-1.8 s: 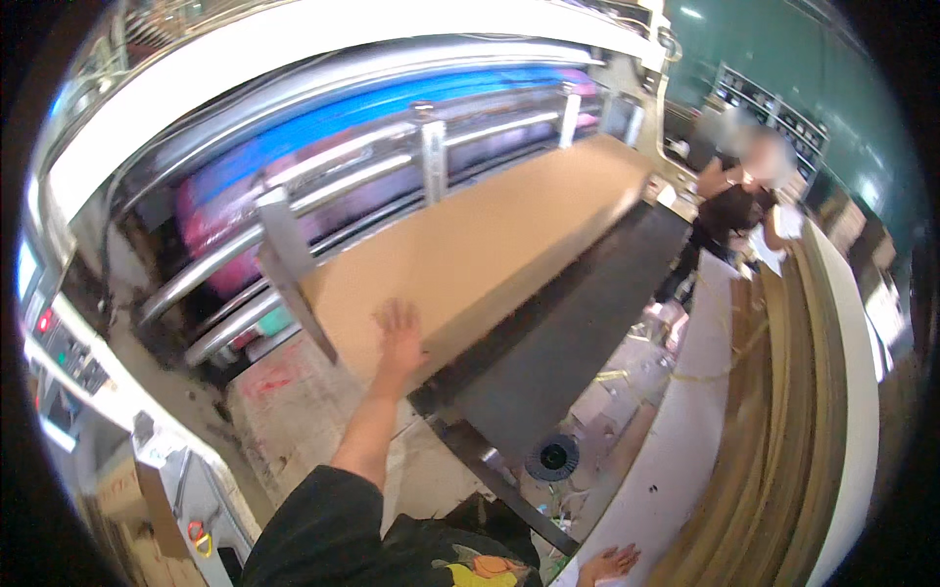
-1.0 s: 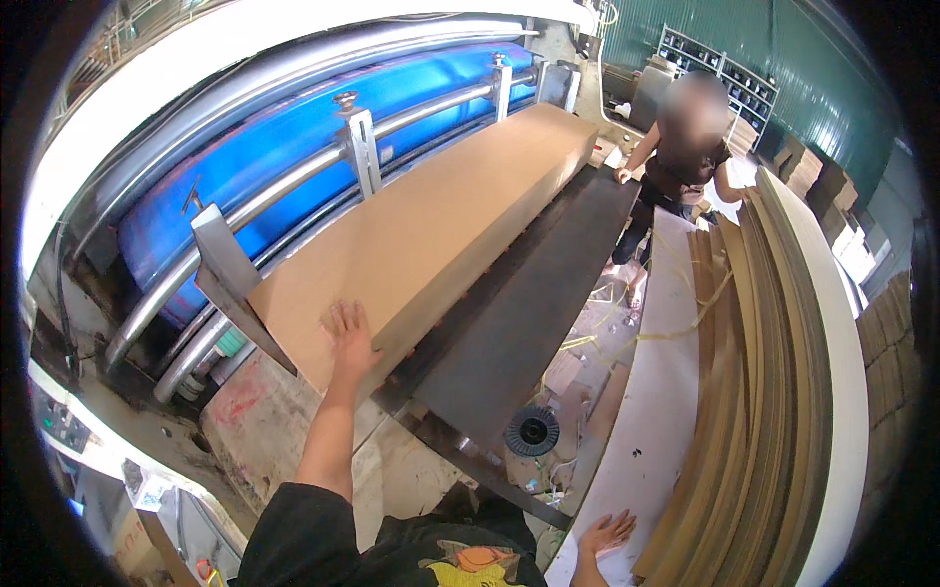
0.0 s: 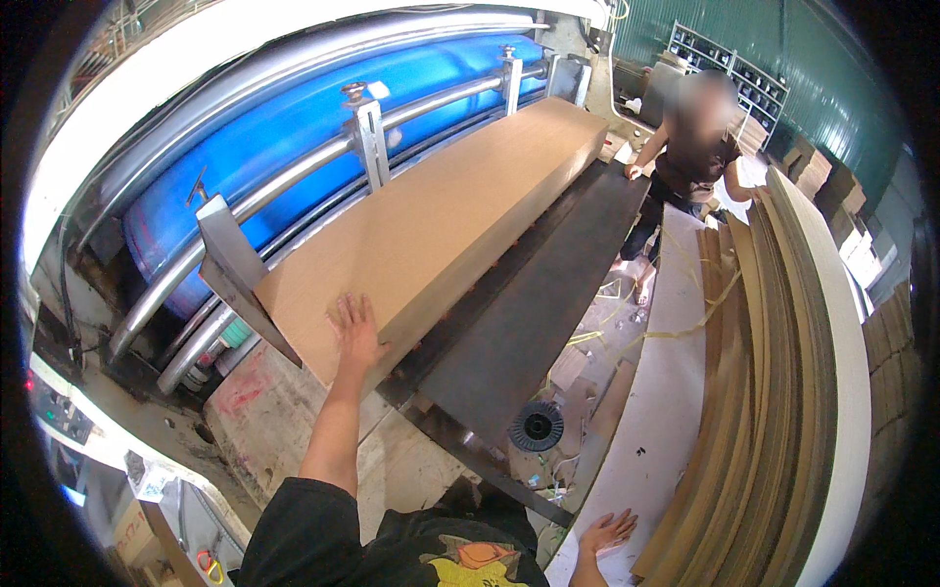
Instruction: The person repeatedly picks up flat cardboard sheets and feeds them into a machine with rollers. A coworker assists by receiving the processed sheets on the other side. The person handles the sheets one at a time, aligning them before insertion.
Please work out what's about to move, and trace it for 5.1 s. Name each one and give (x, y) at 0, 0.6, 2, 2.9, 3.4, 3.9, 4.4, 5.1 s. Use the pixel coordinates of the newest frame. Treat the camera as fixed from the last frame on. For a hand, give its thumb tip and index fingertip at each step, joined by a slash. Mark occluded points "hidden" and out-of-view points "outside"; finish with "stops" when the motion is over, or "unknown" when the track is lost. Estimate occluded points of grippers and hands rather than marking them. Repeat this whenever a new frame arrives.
bundle of long brown cardboard sheets: (833, 316) (833, 316) (833, 316) (833, 316) (817, 568) (760, 567) (738, 542) (753, 543)

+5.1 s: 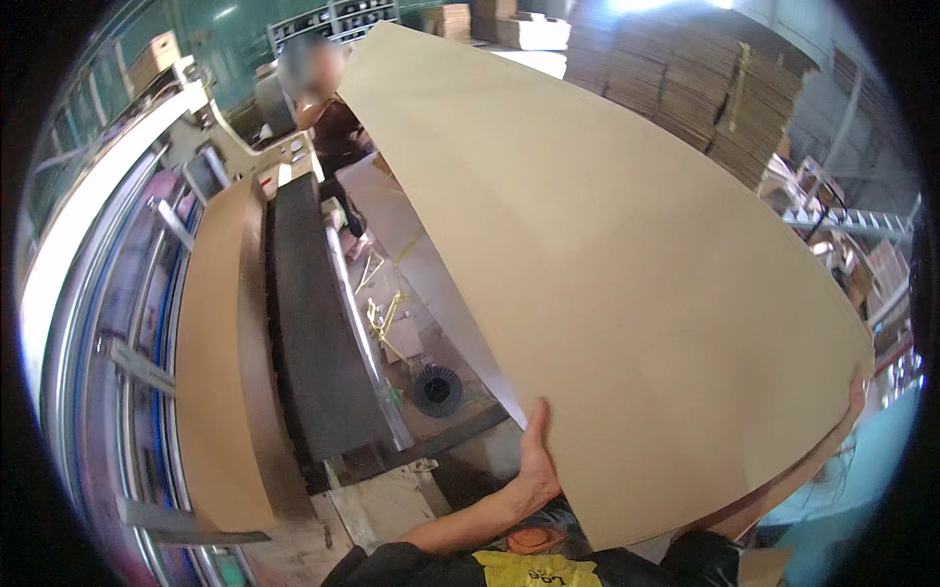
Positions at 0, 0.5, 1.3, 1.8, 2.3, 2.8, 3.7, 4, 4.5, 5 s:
bundle of long brown cardboard sheets: (602, 264) (388, 320) (264, 385) (272, 458) (293, 439) (308, 363) (263, 365) (237, 339) (209, 386) (205, 402)
left hand: (539, 403)/(574, 398) (366, 417)/(399, 408) (305, 523)/(341, 499) outside (408, 518)/(339, 552) (418, 542)/(402, 542) (304, 562)/(297, 562) (241, 525)/(248, 514) (196, 512)/(205, 501) (340, 547)/(354, 542)
right hand: (844, 366)/(835, 338) (473, 518)/(553, 418) (293, 538)/(284, 498) (258, 487)/(240, 467) (273, 431)/(237, 410) (352, 345)/(348, 338) (371, 428)/(362, 449) (330, 419)/(345, 417) (264, 420)/(282, 418) (266, 431)/(285, 431)

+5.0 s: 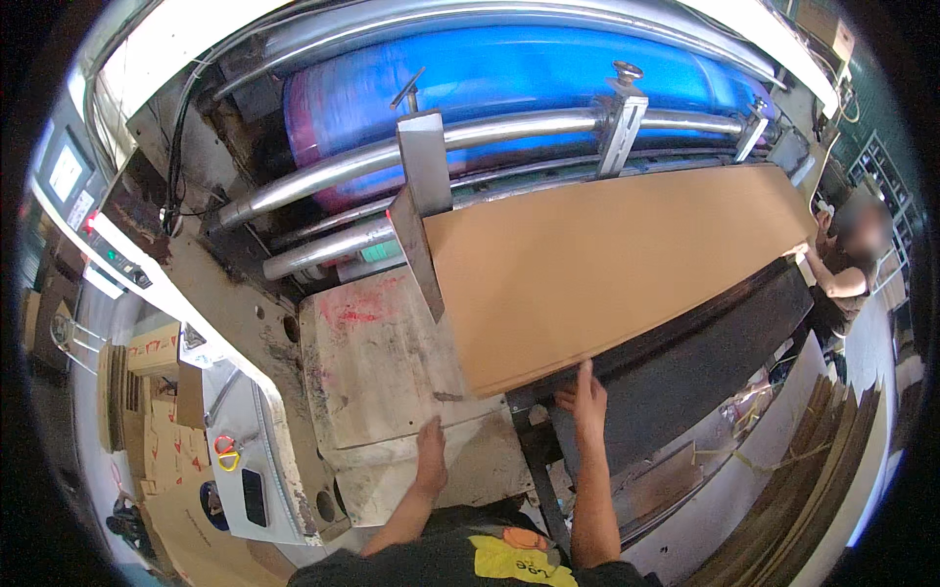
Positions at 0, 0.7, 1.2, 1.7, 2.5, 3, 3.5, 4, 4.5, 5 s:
bundle of long brown cardboard sheets: (609, 257) (592, 257) (588, 268) (590, 267) (566, 284) (599, 287) (577, 270) (576, 273) (583, 257) (591, 257)
left hand: (439, 413)/(443, 417) (400, 444)/(393, 434) (463, 395)/(415, 344) (475, 362)/(434, 314) (400, 358)/(413, 326) (393, 331)/(399, 317) (414, 327)/(411, 313) (438, 321)/(427, 314) (454, 348)/(435, 322) (458, 339)/(451, 291)
right hand: (591, 362)/(583, 367) (574, 336)/(607, 330) (601, 331)/(623, 327) (594, 331)/(616, 328) (600, 339)/(619, 327) (608, 349)/(623, 343) (585, 354)/(585, 331) (590, 351)/(581, 321) (566, 369)/(569, 347) (575, 350)/(579, 331)

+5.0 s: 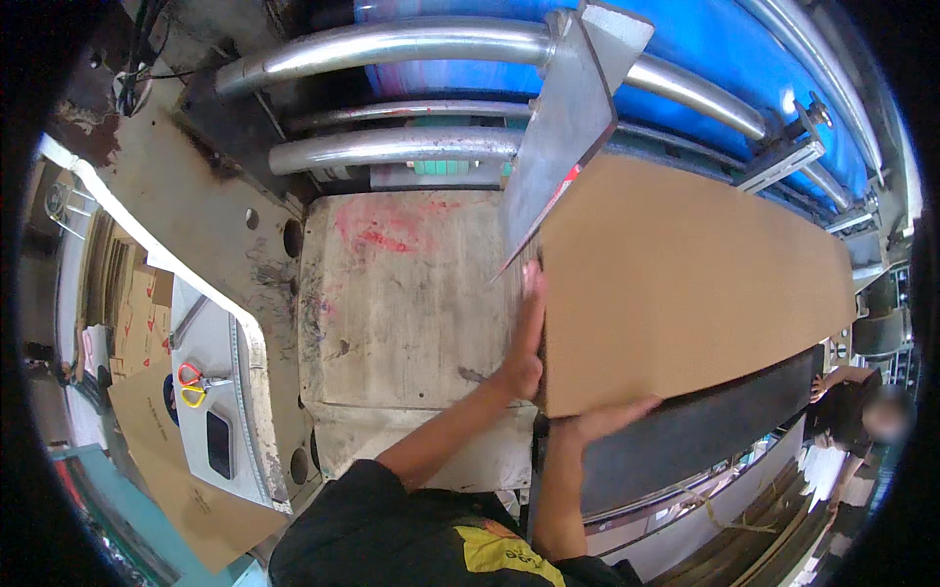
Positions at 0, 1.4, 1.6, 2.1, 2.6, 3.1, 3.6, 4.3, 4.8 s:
bundle of long brown cardboard sheets: (698, 279) (675, 286) (687, 291) (759, 318) (769, 320) (732, 294) stops
left hand: (543, 355)/(539, 267) (535, 347)/(523, 294) (527, 342)/(514, 290) (600, 364)/(637, 305) (587, 347)/(636, 293) (601, 293)/(637, 252) (607, 309)/(630, 259) (597, 522)/(632, 499) outside
right hand: (664, 404)/(661, 367) (617, 416)/(634, 394) (603, 388)/(621, 370) (597, 368)/(635, 362) (594, 536)/(597, 519) unknown

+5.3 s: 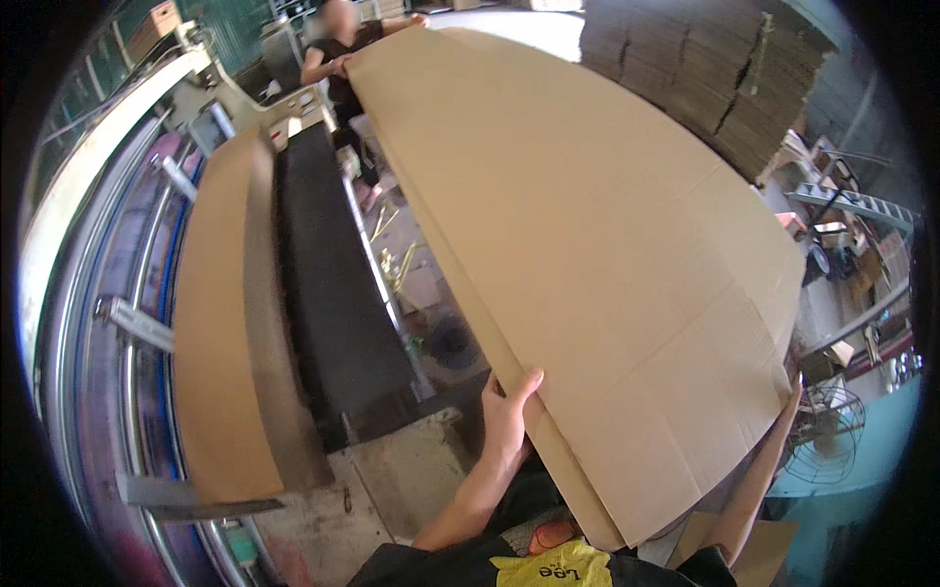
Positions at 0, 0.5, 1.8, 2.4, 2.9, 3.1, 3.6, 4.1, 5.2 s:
bundle of long brown cardboard sheets: (573, 249) (428, 307) (380, 309) (378, 302) (373, 262) (374, 282) (278, 327) (249, 340) (265, 375)
left hand: (536, 371)/(528, 358) (320, 351)/(328, 350) (454, 509)/(366, 552) (437, 451)/(391, 523) (454, 477)/(424, 504) (470, 491)/(443, 510) (257, 517)/(265, 511) (211, 493)/(218, 481) (332, 536)/(324, 538)
right hand: (797, 365)/(783, 361) (638, 388)/(622, 394) (278, 312)/(269, 281) (276, 323)/(260, 294) (401, 301)/(390, 312) (421, 372)/(409, 393) (369, 379)/(370, 384) (276, 368)/(292, 366) (255, 395)/(268, 355)

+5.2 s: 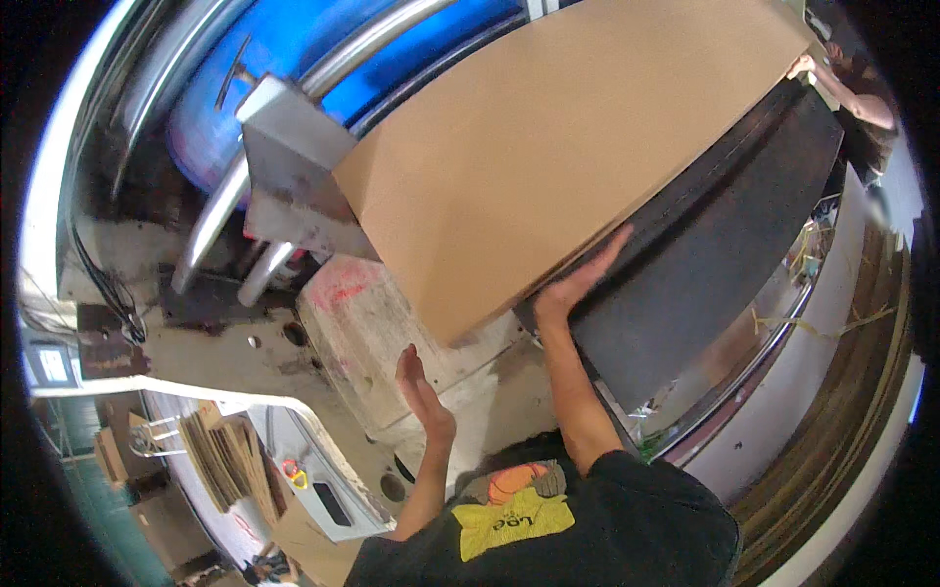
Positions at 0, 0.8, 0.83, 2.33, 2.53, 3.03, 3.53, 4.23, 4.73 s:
bundle of long brown cardboard sheets: (566, 154) (569, 114) (570, 111) (547, 128) (547, 132) (549, 115) (576, 92) (636, 64) (636, 64)
left hand: (414, 373)/(404, 351) (440, 339)/(387, 282) (442, 338)/(387, 282) (472, 287)/(395, 264) (472, 288)/(395, 265) (414, 292)/(386, 279) (402, 290)/(362, 274) (464, 270)/(448, 244) (511, 245)/(493, 180)
right hand: (568, 243)/(625, 225) (580, 223)/(623, 201) (580, 221)/(626, 201) unknown

